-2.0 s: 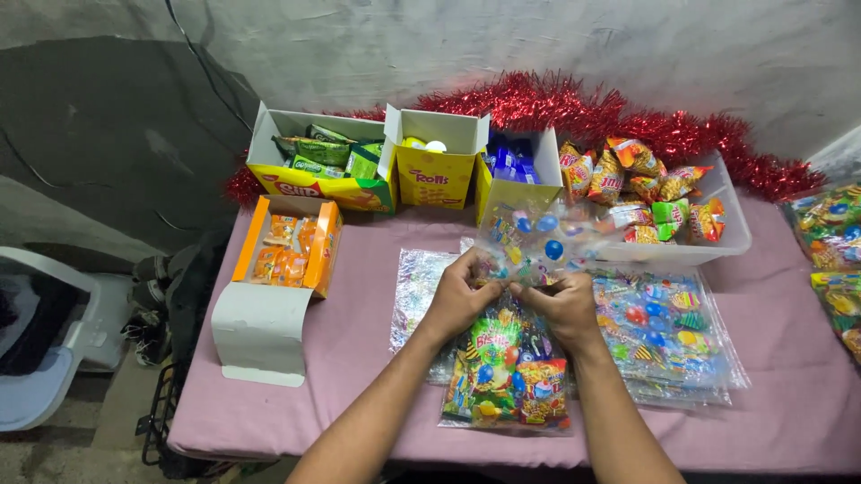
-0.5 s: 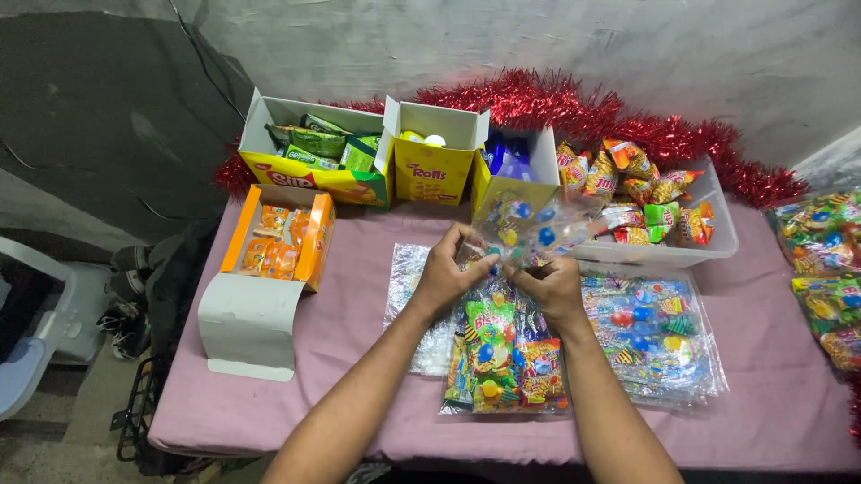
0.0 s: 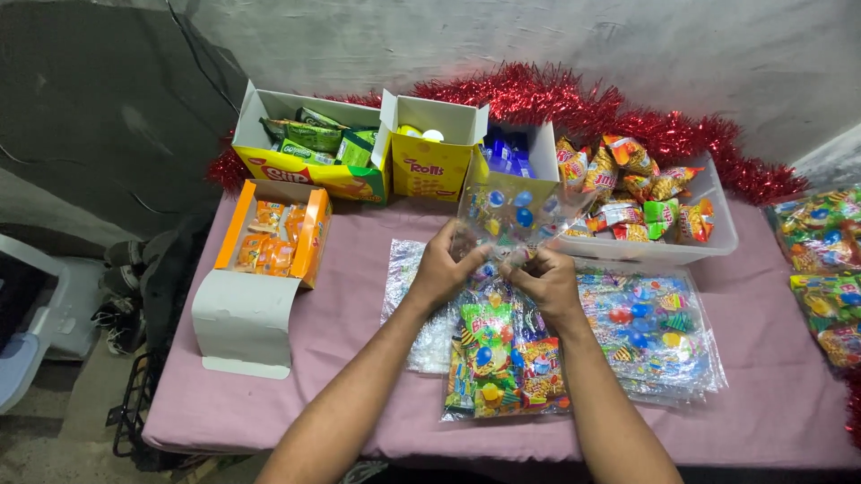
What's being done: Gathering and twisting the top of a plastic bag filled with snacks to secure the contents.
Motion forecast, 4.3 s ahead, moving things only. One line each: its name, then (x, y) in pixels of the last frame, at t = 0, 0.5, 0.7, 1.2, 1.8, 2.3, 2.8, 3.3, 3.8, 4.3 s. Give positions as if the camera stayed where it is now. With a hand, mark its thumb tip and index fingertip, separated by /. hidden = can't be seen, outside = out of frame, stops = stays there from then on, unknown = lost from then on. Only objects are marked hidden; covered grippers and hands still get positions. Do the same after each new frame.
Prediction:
left hand: (499, 250)/(484, 242) (504, 248)/(485, 267) (499, 264)/(493, 262) (503, 268)/(490, 270) (496, 258)/(494, 262) (497, 258)/(500, 251) (501, 269)/(498, 262) (506, 273)/(504, 260) (496, 260)/(494, 252) (496, 269)/(497, 239)
right hand: (497, 266)/(512, 272) (496, 269)/(506, 269) (506, 258)/(514, 260) (488, 263)/(501, 268) (497, 266)/(505, 268) (486, 263)/(501, 278) (492, 259)/(505, 265) (502, 256)/(506, 259) stops

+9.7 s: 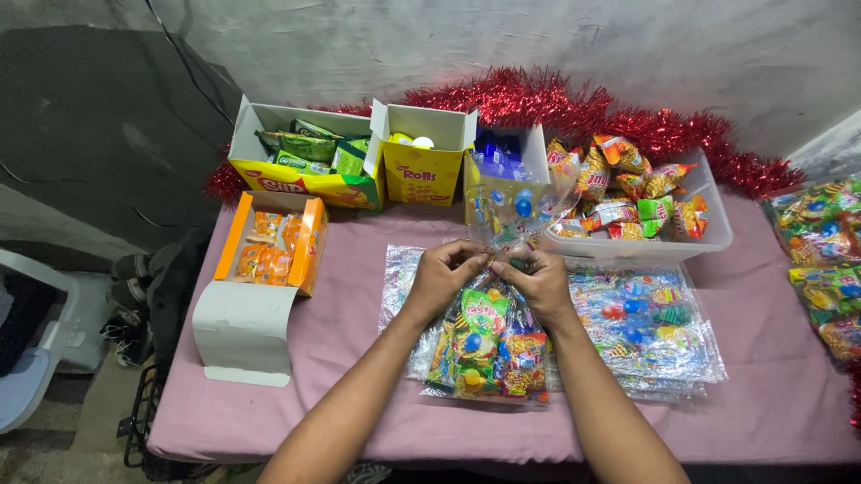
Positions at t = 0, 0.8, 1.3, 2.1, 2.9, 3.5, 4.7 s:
left hand: (486, 259)/(488, 249) (493, 267)/(489, 253) (496, 269)/(484, 262) (495, 268)/(482, 268) (492, 262)/(483, 261) (498, 272)/(485, 260) (492, 262)/(482, 254)
right hand: (485, 263)/(493, 259) (483, 265)/(489, 259) (519, 252)/(488, 250) (500, 256)/(500, 255) (489, 268)/(496, 261) (498, 266)/(500, 275) (496, 265)/(502, 268)

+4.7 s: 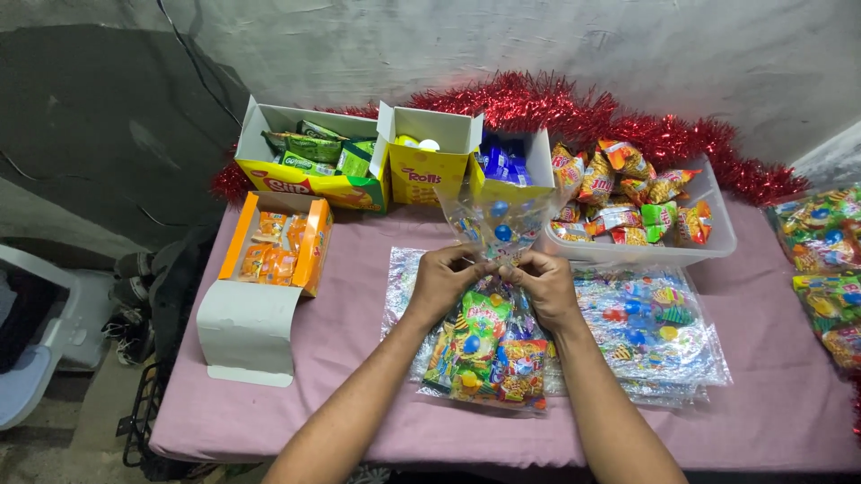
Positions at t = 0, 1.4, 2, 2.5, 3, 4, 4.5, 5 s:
left hand: (496, 265)/(486, 257) (495, 271)/(491, 245) (492, 282)/(491, 243) (528, 234)/(525, 172) (539, 185)/(519, 166) (572, 185)/(556, 156) (522, 170)/(496, 164) (545, 207)/(541, 181)
right hand: (499, 267)/(505, 271) (495, 265)/(502, 268) (495, 269)/(505, 269) (495, 278)/(503, 270) (487, 282)/(498, 278) (493, 278)/(501, 273) (488, 282)/(495, 279) (480, 290)/(492, 288)

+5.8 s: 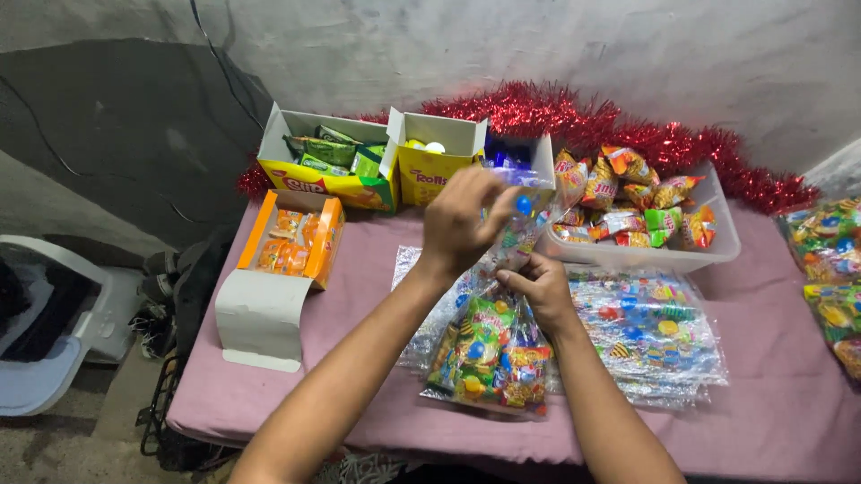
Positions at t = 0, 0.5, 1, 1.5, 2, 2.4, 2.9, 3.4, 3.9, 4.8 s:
left hand: (517, 195)/(504, 200) (500, 276)/(500, 267) (494, 267)/(490, 257) (499, 268)/(492, 258) (499, 268)/(494, 260) (497, 267)/(492, 259) (497, 267)/(498, 260) (492, 272)/(499, 262) (472, 262)/(483, 251) (415, 220)/(415, 218)

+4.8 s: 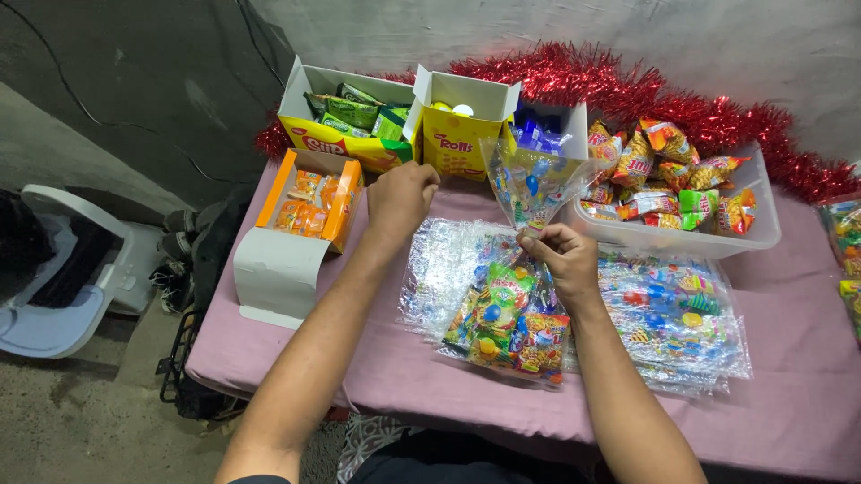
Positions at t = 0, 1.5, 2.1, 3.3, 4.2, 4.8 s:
left hand: (435, 189)/(435, 186) (430, 222)/(423, 221) (422, 225)/(412, 222) (414, 228)/(410, 227) (509, 231)/(513, 225) (510, 238)/(515, 234)

